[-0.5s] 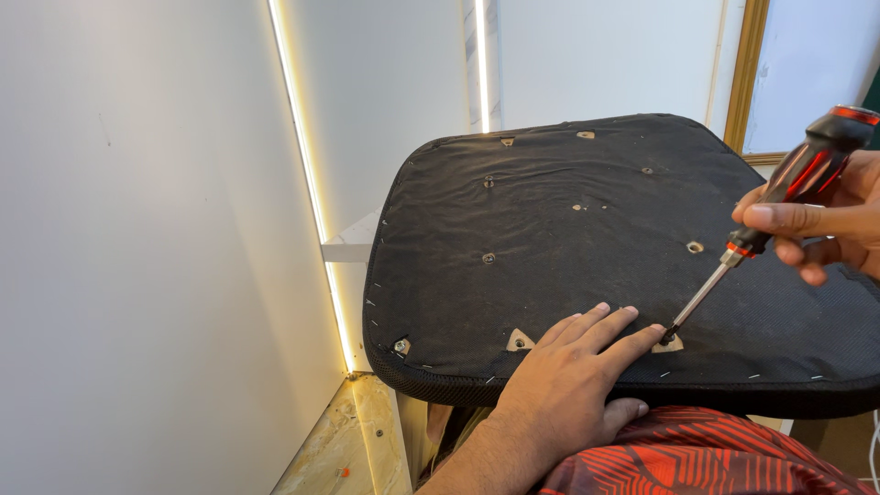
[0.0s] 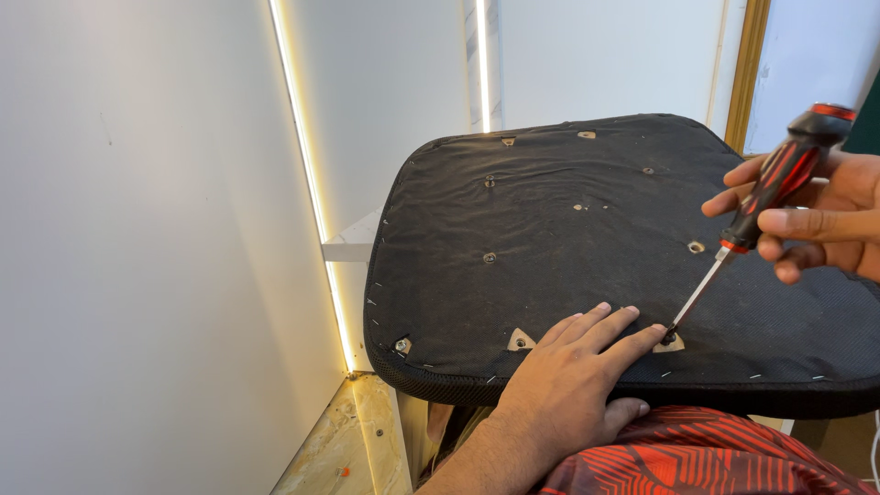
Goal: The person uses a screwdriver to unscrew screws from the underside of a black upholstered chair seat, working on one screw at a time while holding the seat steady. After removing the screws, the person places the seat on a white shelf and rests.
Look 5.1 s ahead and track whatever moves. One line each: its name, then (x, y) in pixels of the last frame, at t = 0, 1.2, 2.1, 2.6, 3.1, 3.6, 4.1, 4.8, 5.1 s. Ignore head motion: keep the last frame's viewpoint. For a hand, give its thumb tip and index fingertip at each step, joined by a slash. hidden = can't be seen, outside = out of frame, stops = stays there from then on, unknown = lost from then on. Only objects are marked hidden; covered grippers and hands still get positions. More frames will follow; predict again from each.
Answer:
red and black screwdriver: (756, 213) (762, 218) (772, 221) (752, 216) (772, 221) (760, 219) (761, 215) (764, 214) (772, 219)
left hand: (644, 412)/(658, 329) (645, 413)/(658, 328) (647, 413)/(659, 331) (644, 413)/(656, 330) (644, 415)/(659, 331) (645, 414)/(657, 331) (643, 416)/(659, 329) (625, 418)/(656, 326) (628, 419)/(633, 314)
right hand: (767, 214)/(751, 184) (758, 212)/(746, 205) (753, 206)/(754, 178) (748, 219)/(731, 205) (757, 219)/(762, 216) (759, 211)/(746, 184) (760, 213)/(757, 203) (755, 213)/(746, 198) (755, 225)/(738, 207)

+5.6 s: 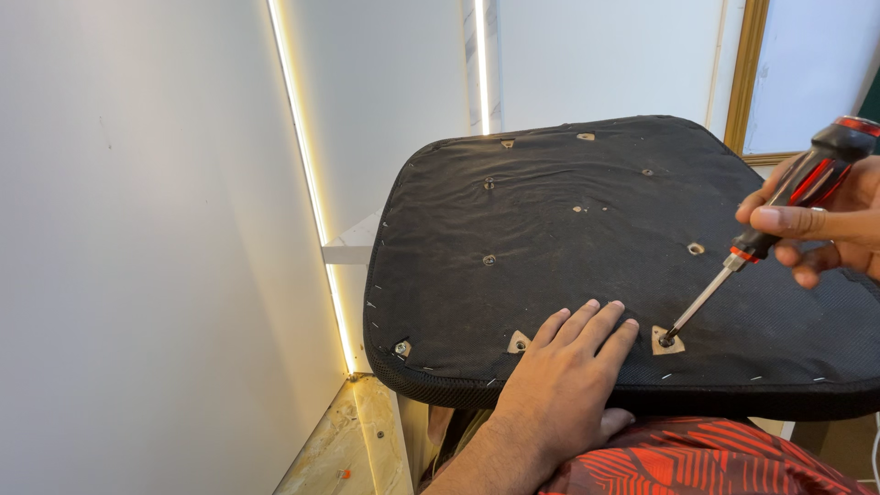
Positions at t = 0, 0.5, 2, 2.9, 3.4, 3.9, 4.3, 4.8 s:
black upholstered chair seat: (605, 256) (605, 256) (598, 226) (558, 205) stops
red and black screwdriver: (771, 223) (760, 215) (836, 169) (822, 222) (775, 219) (759, 217) stops
small black screw: (667, 338) (667, 336) (652, 220) (586, 201) stops
left hand: (628, 424)/(629, 320) (627, 422)/(628, 320) (619, 267)/(615, 227) (583, 297)/(580, 221) (579, 316)/(576, 238) (528, 354)/(515, 286) (523, 346)/(495, 281) (475, 167)/(448, 152)
right hand: (767, 211)/(770, 207) (759, 218)/(739, 191) (805, 186)/(820, 168) (816, 218)/(816, 211) (767, 228)/(791, 217) (761, 228)/(767, 212) (747, 247)/(758, 213) (731, 239)/(752, 184)

